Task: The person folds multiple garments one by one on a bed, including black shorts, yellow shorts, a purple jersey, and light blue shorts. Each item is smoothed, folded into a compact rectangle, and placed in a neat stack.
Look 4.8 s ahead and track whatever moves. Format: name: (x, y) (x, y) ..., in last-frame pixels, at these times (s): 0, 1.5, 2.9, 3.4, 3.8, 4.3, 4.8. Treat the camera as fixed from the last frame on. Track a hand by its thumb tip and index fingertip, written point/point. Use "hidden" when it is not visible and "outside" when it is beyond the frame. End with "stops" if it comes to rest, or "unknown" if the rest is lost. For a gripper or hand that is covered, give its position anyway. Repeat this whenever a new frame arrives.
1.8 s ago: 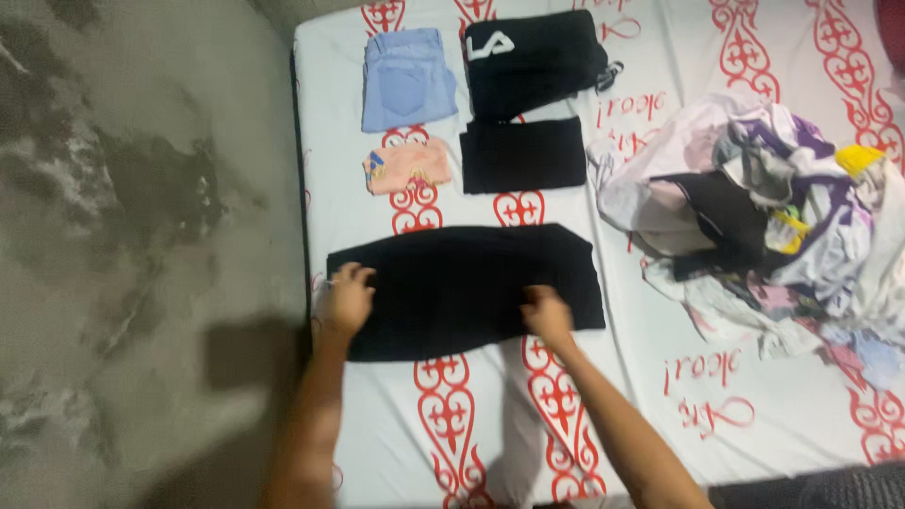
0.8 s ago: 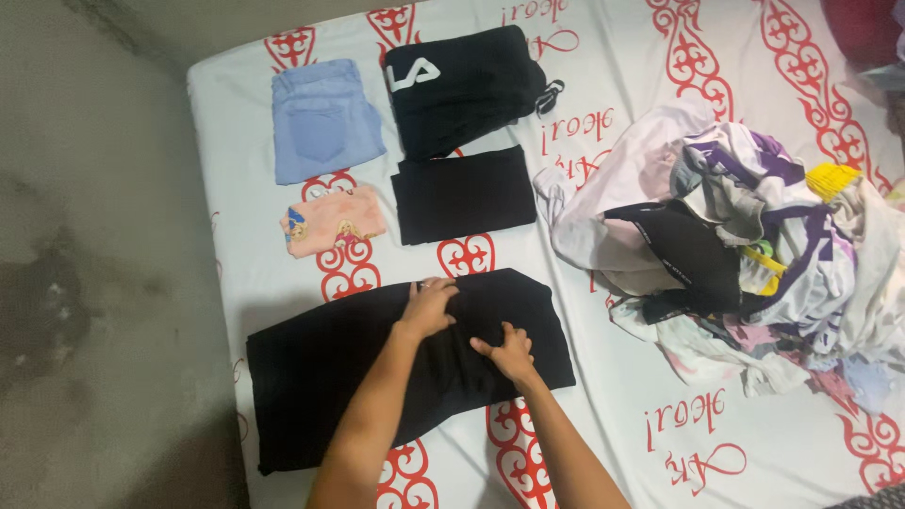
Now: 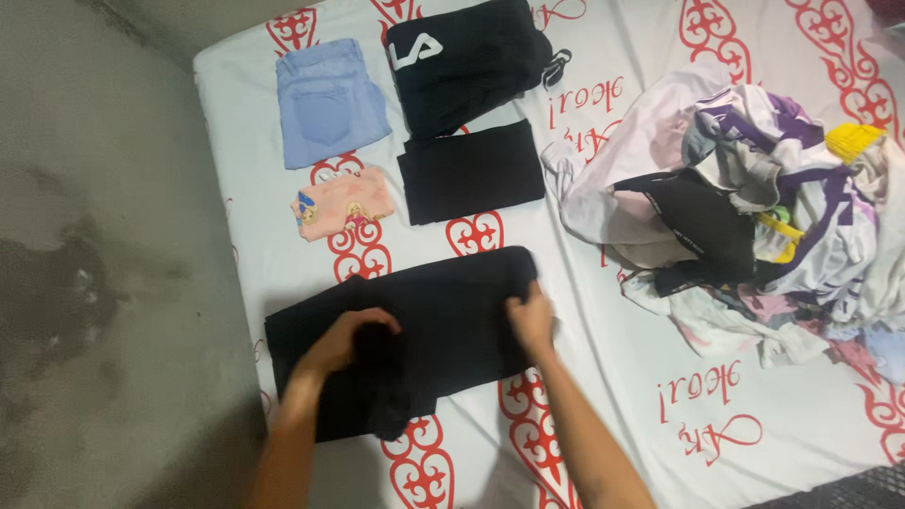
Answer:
plain black trousers: (417, 339) (396, 346) (433, 326) (532, 330) (533, 348) (523, 345) (537, 345)
left hand: (366, 345)/(390, 334) (470, 288)/(487, 262) (332, 321)/(320, 310) (396, 298)/(378, 287) (468, 329)/(477, 294) (438, 312)/(422, 279) (428, 334)/(404, 310)
right hand: (514, 301)/(526, 293) (505, 319)/(516, 296) (536, 300)/(538, 303) (693, 356)/(703, 351) (465, 349)/(470, 317) (593, 317)/(612, 291) (521, 350)/(527, 319)

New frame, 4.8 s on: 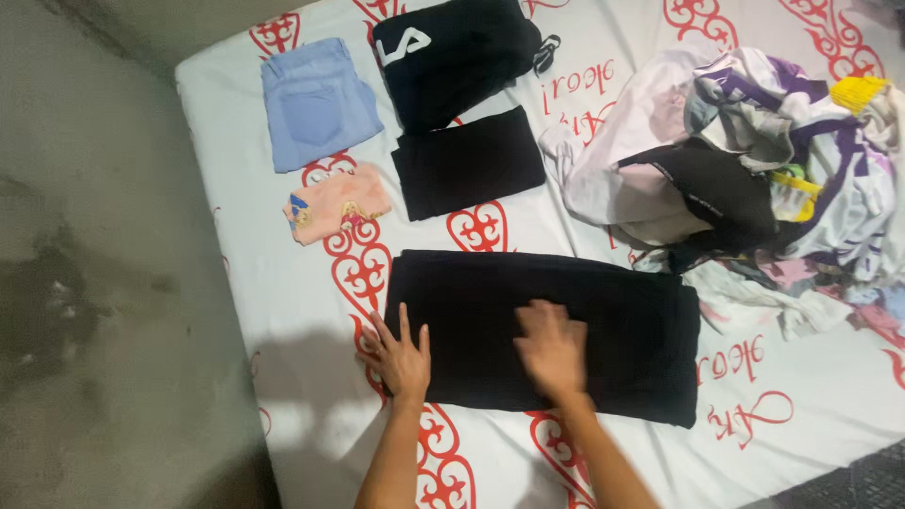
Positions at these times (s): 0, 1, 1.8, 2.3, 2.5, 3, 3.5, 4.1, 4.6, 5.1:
plain black trousers: (537, 336) (623, 330) (621, 339) (539, 334) (541, 330) (552, 333) (541, 339) (475, 316) (291, 77) (298, 94)
left hand: (426, 332)/(401, 309) (632, 379)/(631, 344) (560, 335)/(526, 311) (495, 326)/(476, 324) (545, 343)/(533, 333) (560, 365)/(553, 321) (522, 346)/(476, 319) (462, 321)/(447, 294) (274, 112)/(273, 101) (305, 157)/(271, 138)
right hand: (521, 343)/(526, 311) (667, 327)/(688, 312) (647, 340)/(672, 312) (521, 329)/(519, 308) (529, 328)/(538, 306) (512, 340)/(512, 306) (597, 346)/(612, 328) (512, 325)/(493, 335) (329, 96)/(332, 89) (343, 139)/(350, 112)

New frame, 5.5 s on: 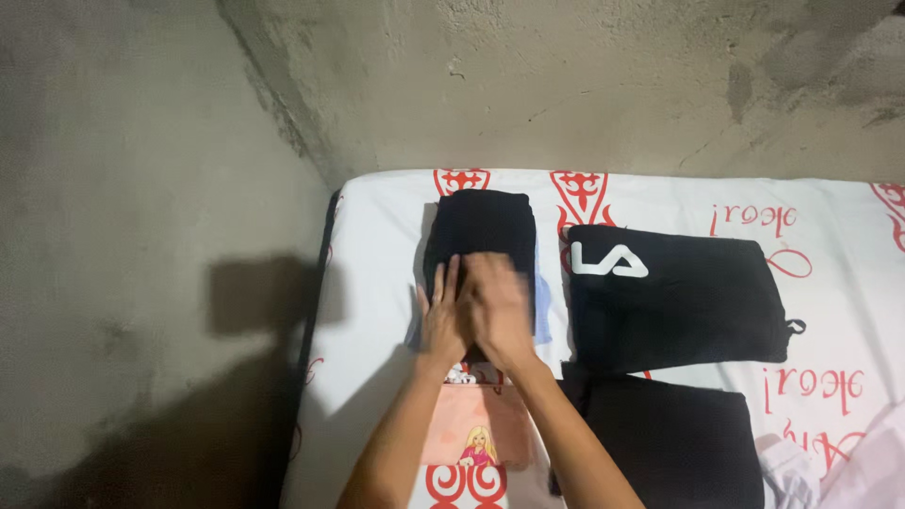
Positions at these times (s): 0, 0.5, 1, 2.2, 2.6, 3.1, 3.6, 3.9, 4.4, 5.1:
plain black trousers: (481, 254) (475, 264) (534, 266) stops
left hand: (484, 305)/(468, 260) (474, 319)/(435, 282) outside outside outside outside outside outside outside outside
right hand: (472, 301)/(480, 256) (499, 310)/(514, 276) outside outside outside outside unknown

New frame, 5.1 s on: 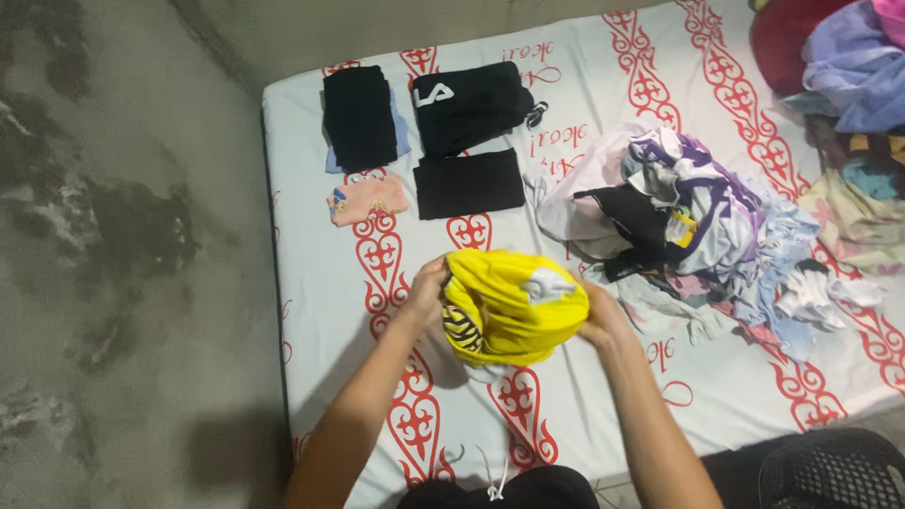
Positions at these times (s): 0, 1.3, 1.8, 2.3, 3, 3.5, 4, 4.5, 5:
yellow Lakers shorts: (509, 308) (516, 296) (478, 314) (530, 288) (527, 319) (515, 319) (535, 321) (536, 317) (496, 311)
left hand: (459, 265)/(475, 256) (488, 293)/(483, 263) (504, 251)/(505, 257) (485, 305)/(484, 289) (512, 299)/(530, 290) (474, 293)/(458, 275) (462, 249)/(484, 249) (497, 283)/(512, 275) (509, 286)/(511, 273)
right hand: (571, 273)/(557, 271) (537, 241)/(518, 240) (508, 288)/(513, 263) (587, 244)/(557, 228) (532, 321)/(538, 302) (532, 272)/(514, 275) (582, 277)/(562, 280) (581, 259)/(570, 261) (520, 285)/(520, 273)

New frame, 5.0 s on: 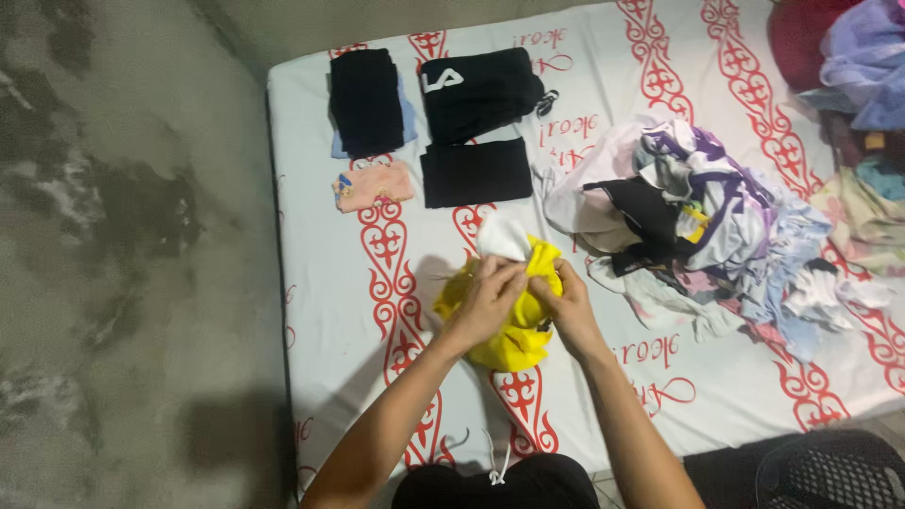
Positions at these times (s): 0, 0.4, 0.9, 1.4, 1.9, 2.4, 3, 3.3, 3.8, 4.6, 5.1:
yellow Lakers shorts: (506, 304) (529, 314) (492, 300) (497, 293) (508, 312) (521, 324) (525, 313) (532, 308) (493, 251) (501, 241) (449, 257)
left hand: (519, 280)/(522, 267) (485, 300)/(491, 283) (516, 291)/(511, 271) (503, 283)/(496, 249) (501, 312)/(506, 288) (514, 300)/(515, 272) (521, 332)/(515, 284) (452, 268)/(445, 248) (418, 275)/(418, 221) (376, 215)/(395, 202) (428, 337)/(427, 311)
right hand: (532, 278)/(532, 267) (576, 281)/(573, 257) (566, 314)/(602, 288) (531, 296)/(530, 294) (515, 328)/(516, 321) (544, 324)/(544, 316) (548, 292)/(534, 271) (602, 283)/(621, 273) (572, 300)/(563, 290) (543, 317)/(533, 302) (490, 322)/(491, 297)

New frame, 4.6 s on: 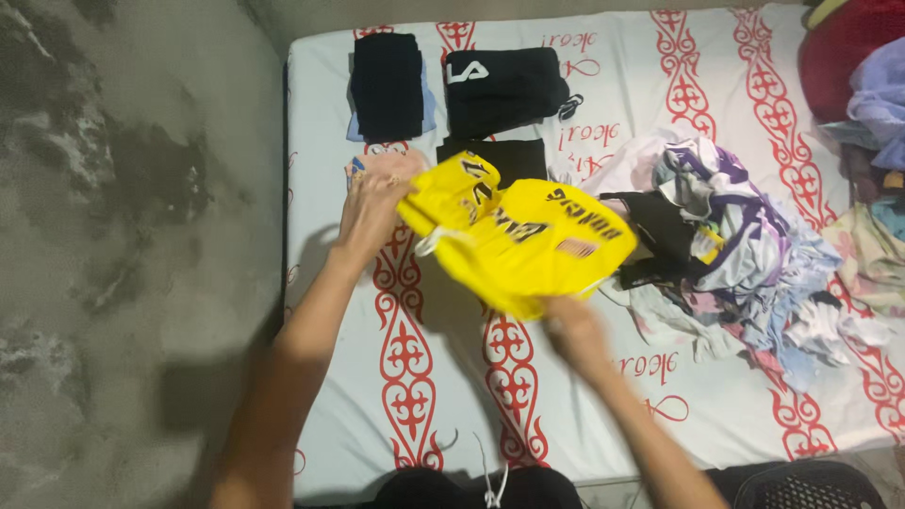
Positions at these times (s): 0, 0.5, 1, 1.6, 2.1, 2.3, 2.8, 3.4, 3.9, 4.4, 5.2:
yellow Lakers shorts: (516, 238) (456, 248) (459, 253) (452, 275) (448, 247) (450, 248) (452, 251) (451, 262) (475, 255) (481, 266) (513, 57)
left hand: (389, 201)/(410, 189) (429, 329)/(430, 302) (414, 327)/(420, 313) (403, 328)/(399, 318) (401, 290)/(391, 269) (406, 285)/(394, 262) (400, 286)/(371, 266) (396, 296)/(386, 293) (440, 243)/(425, 225) (448, 250)/(453, 250) (471, 86)/(459, 66)
right hand: (552, 319)/(543, 303) (493, 318)/(496, 293) (540, 303)/(548, 302) (569, 282)/(572, 273) (412, 282)/(410, 258) (416, 280)/(408, 258) (480, 244)/(484, 220) (398, 347)/(399, 308) (556, 255)/(558, 261) (495, 281)/(496, 284) (546, 56)/(567, 29)

